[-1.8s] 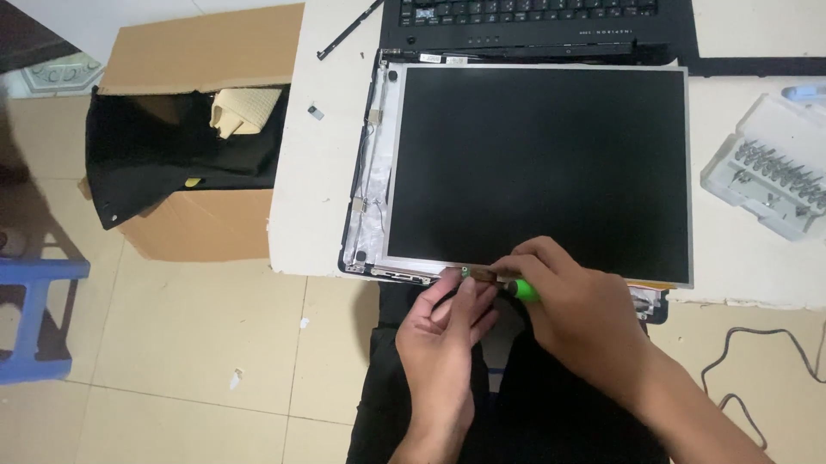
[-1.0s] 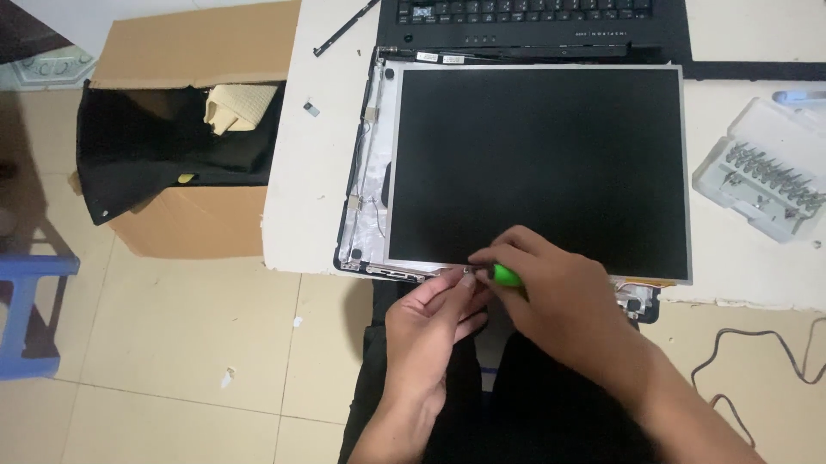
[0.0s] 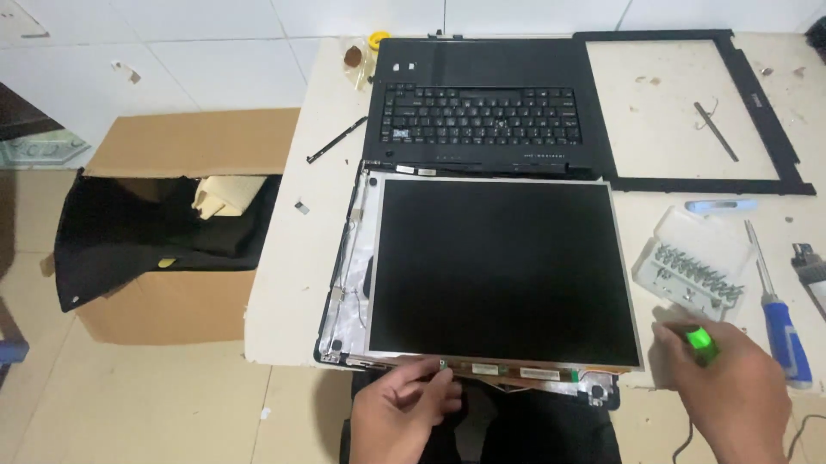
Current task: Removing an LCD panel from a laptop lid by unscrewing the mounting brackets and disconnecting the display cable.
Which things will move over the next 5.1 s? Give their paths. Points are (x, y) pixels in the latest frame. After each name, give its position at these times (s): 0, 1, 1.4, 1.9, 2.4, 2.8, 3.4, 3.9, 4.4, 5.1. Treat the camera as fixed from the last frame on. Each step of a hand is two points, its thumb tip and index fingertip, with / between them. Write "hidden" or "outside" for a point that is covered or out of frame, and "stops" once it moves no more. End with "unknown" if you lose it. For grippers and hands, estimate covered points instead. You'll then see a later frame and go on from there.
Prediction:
green-handled screwdriver: (698, 342) (661, 336) (649, 298) (647, 281) (731, 328) (619, 328) (606, 328) (651, 332) (581, 339) (569, 330)
LCD panel: (498, 268) (502, 262) (491, 226) (484, 213) (473, 221) (465, 225) stops
left hand: (447, 365)/(447, 354) (379, 277)/(363, 278) (393, 249)/(374, 252) (425, 269)/(365, 230) (476, 334)/(462, 280) (485, 329)/(481, 311) (485, 334)/(479, 323) (485, 335)/(478, 328) stops
right hand: (657, 322)/(677, 311) (617, 329)/(640, 324) (608, 292)/(623, 273) (602, 277)/(623, 264) (731, 284)/(714, 276) (618, 314)/(637, 301) (612, 309)/(625, 309) (678, 313)/(673, 317) (592, 324)/(603, 325) (549, 344)/(563, 300)

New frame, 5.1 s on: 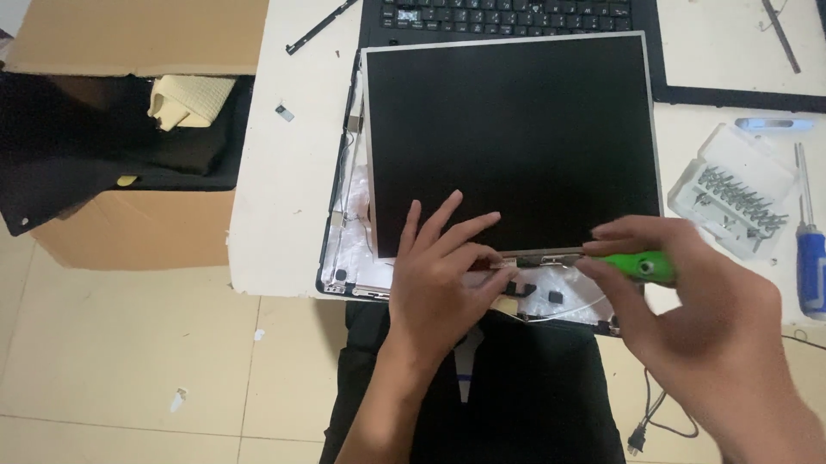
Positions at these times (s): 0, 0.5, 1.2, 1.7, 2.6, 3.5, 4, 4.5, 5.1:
green-handled screwdriver: (613, 264) (573, 258) (579, 243) (549, 243) (568, 242) (609, 242) (681, 243) (760, 265) (755, 267)
left hand: (512, 267)/(502, 264) (508, 295)/(504, 266) (501, 270)/(499, 268) (498, 272)/(498, 267) (500, 271)/(501, 266) (507, 277)/(502, 262) (517, 289)/(510, 272) (507, 273)/(510, 262) (498, 270)/(509, 262)
right hand: (588, 279)/(608, 231) (576, 275)/(571, 245) (629, 277)/(575, 237) (632, 269)/(562, 234) (586, 267)/(554, 233) (634, 250)/(602, 239) (698, 268)/(677, 240) (772, 277)/(767, 278) (760, 280)/(758, 281)

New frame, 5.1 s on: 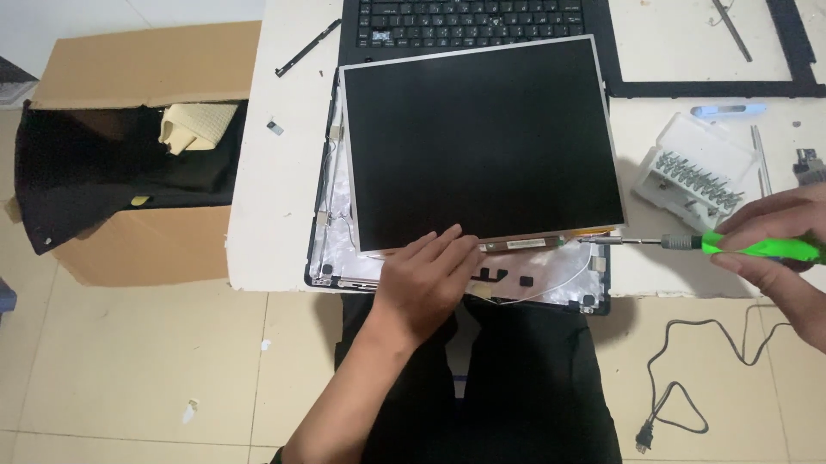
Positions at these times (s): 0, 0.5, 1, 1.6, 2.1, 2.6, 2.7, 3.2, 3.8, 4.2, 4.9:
green-handled screwdriver: (710, 242) (679, 245) (647, 222) (654, 221) (659, 225) (632, 225) (599, 227) (506, 233) (493, 229) (483, 227) (483, 230)
left hand: (474, 259)/(483, 251) (476, 261)/(485, 255) (478, 262)/(485, 254) (483, 256)/(489, 251) (488, 256)/(489, 246) (490, 260)/(488, 251) (511, 275)/(489, 248) (522, 291)/(489, 251) (523, 295)/(486, 251) (472, 287)/(458, 274) (440, 261)/(428, 260)
right hand: (715, 254)/(714, 256) (693, 258)/(687, 242) (653, 234)/(656, 226) (652, 230)/(663, 242) (661, 238)/(663, 235) (639, 249)/(641, 218) (608, 254)/(601, 225) (523, 252)/(507, 232) (512, 243)/(499, 228) (506, 236)/(477, 220) (509, 239)/(477, 225)

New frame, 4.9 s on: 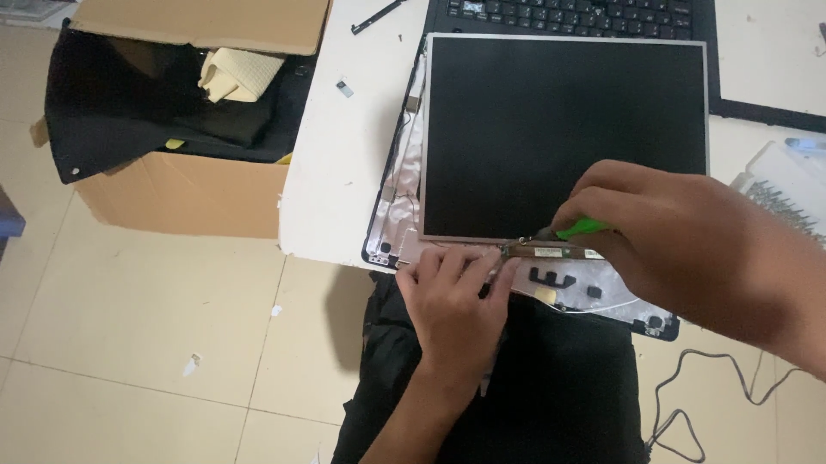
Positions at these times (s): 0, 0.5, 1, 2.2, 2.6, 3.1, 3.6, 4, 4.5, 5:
green-handled screwdriver: (568, 231) (563, 242) (564, 242) (529, 234) (538, 231) (527, 241) (529, 239) (531, 238) (543, 233) (543, 245)
right hand: (598, 244)/(561, 224) (606, 273)/(567, 239) (605, 273)/(567, 235) (582, 266)/(519, 230) (590, 261)/(531, 225) (586, 268)/(536, 226) (561, 258)/(525, 228) (567, 250)/(522, 213) (614, 242)/(538, 211) (572, 276)/(584, 236)

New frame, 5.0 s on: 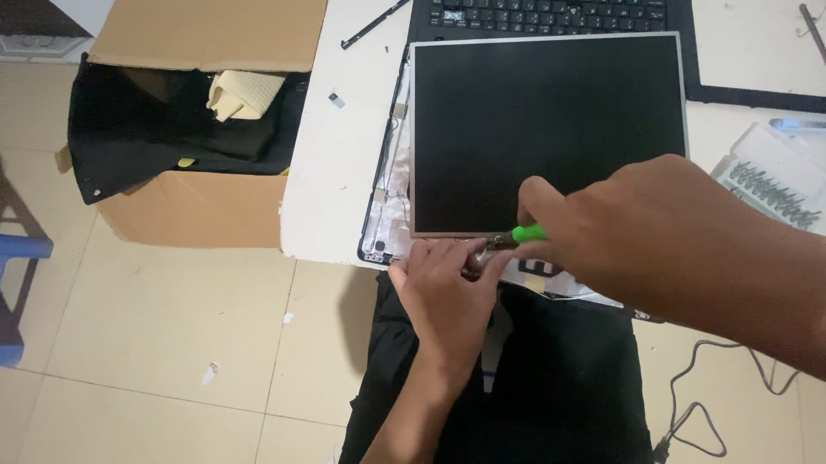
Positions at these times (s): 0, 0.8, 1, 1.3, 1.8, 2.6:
green-handled screwdriver: (521, 235) (530, 223) (532, 217) (527, 221) (513, 222) (508, 223)
right hand: (550, 262)/(560, 223) (589, 245)/(529, 213) (572, 246)/(530, 205) (539, 237)/(535, 212) (553, 236)/(517, 200) (536, 229)/(509, 212)

